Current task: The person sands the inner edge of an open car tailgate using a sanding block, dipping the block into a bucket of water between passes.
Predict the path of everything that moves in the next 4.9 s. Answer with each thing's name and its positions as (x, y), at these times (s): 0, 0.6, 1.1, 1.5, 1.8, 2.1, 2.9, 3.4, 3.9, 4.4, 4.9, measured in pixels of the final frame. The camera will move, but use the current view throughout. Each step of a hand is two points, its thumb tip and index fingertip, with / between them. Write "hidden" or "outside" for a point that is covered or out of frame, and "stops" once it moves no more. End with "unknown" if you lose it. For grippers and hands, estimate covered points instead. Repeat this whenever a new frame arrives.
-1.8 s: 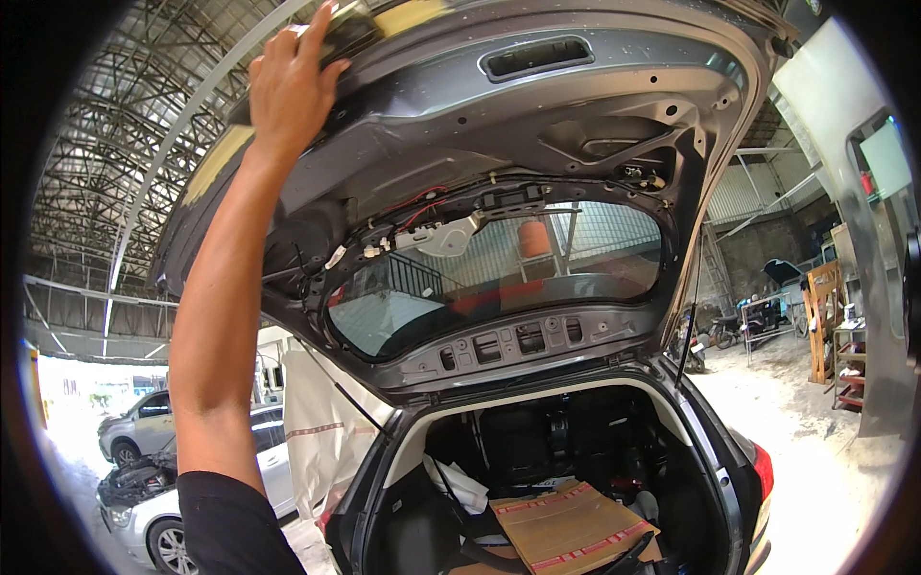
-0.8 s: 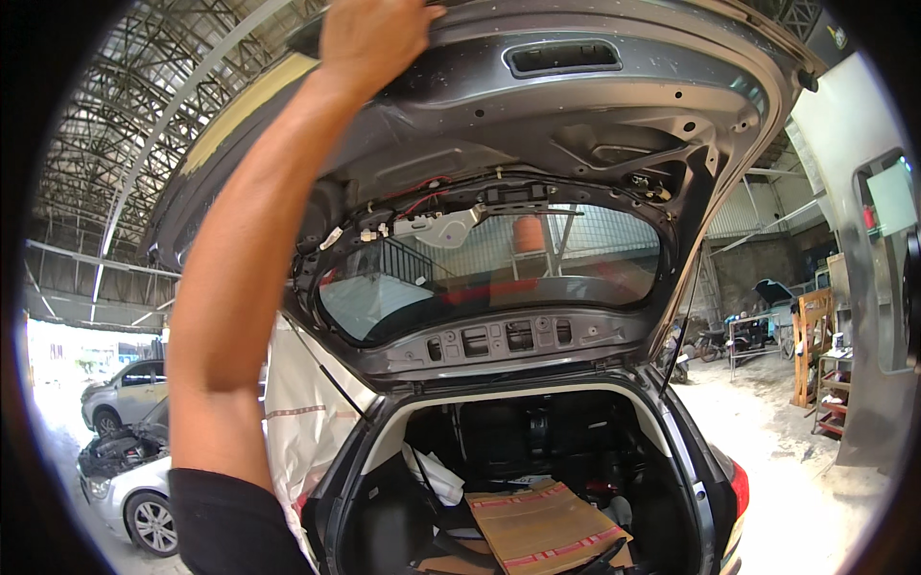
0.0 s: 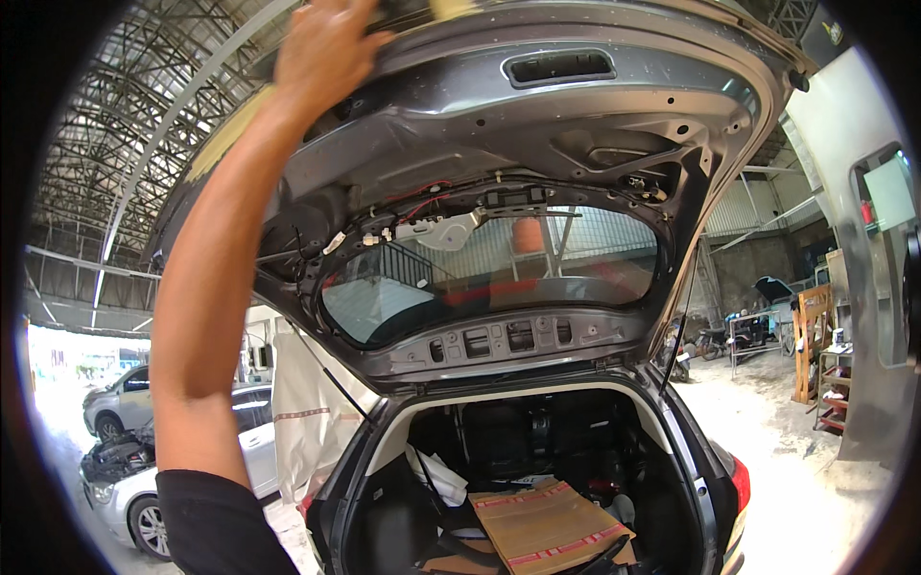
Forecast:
dark sanding block: (314, 40) (338, 33) (314, 37) (333, 34) (319, 48) (282, 76) (264, 79) (255, 98) (259, 93) (267, 76) (319, 44)
left hand: (374, 37)/outside (421, 21)/outside (383, 34)/outside (427, 18)/outside (417, 17)/outside (300, 82)/(304, 14) (322, 62)/outside (277, 85)/(267, 37) (284, 91)/(278, 26) (327, 51)/outside (424, 12)/outside

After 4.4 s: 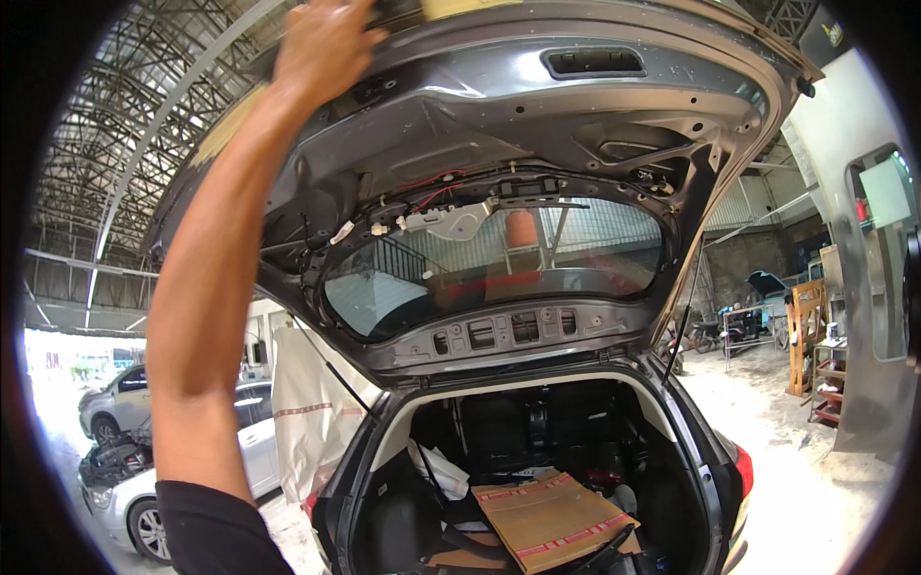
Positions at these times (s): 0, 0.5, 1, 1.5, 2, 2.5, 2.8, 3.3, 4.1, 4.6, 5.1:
dark sanding block: (308, 40) (368, 13) (393, 2) (331, 30) (335, 26) (347, 24) (340, 32) (275, 79) (314, 42) hidden hidden
left hand: (374, 21)/outside outside outside (431, 10)/outside (425, 13)/outside (433, 15)/outside (407, 16)/outside (290, 82)/(297, 19) (421, 16)/outside (414, 7)/outside (403, 13)/outside

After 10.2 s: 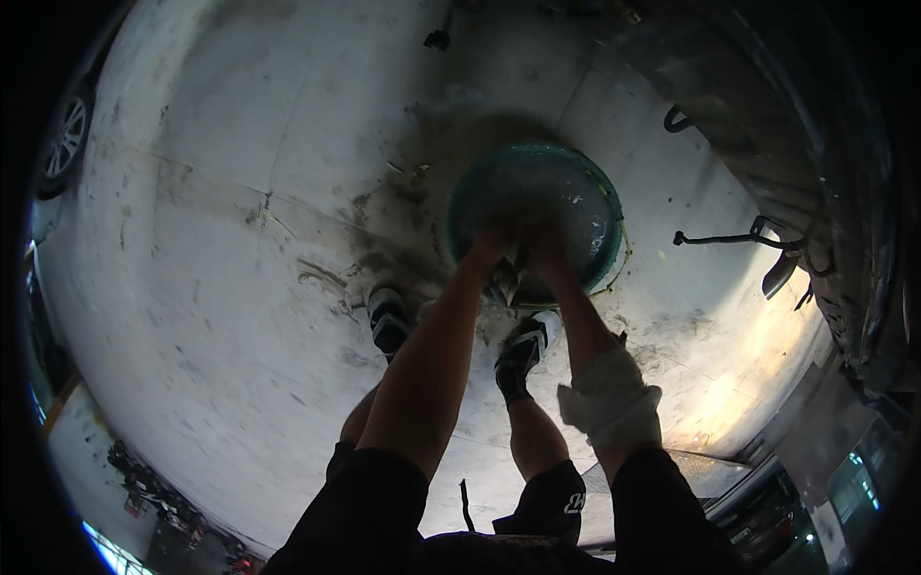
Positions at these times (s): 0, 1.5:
dark sanding block: (509, 267) (527, 240)
right hand: (519, 254)/(518, 228) (525, 230)/(531, 218)

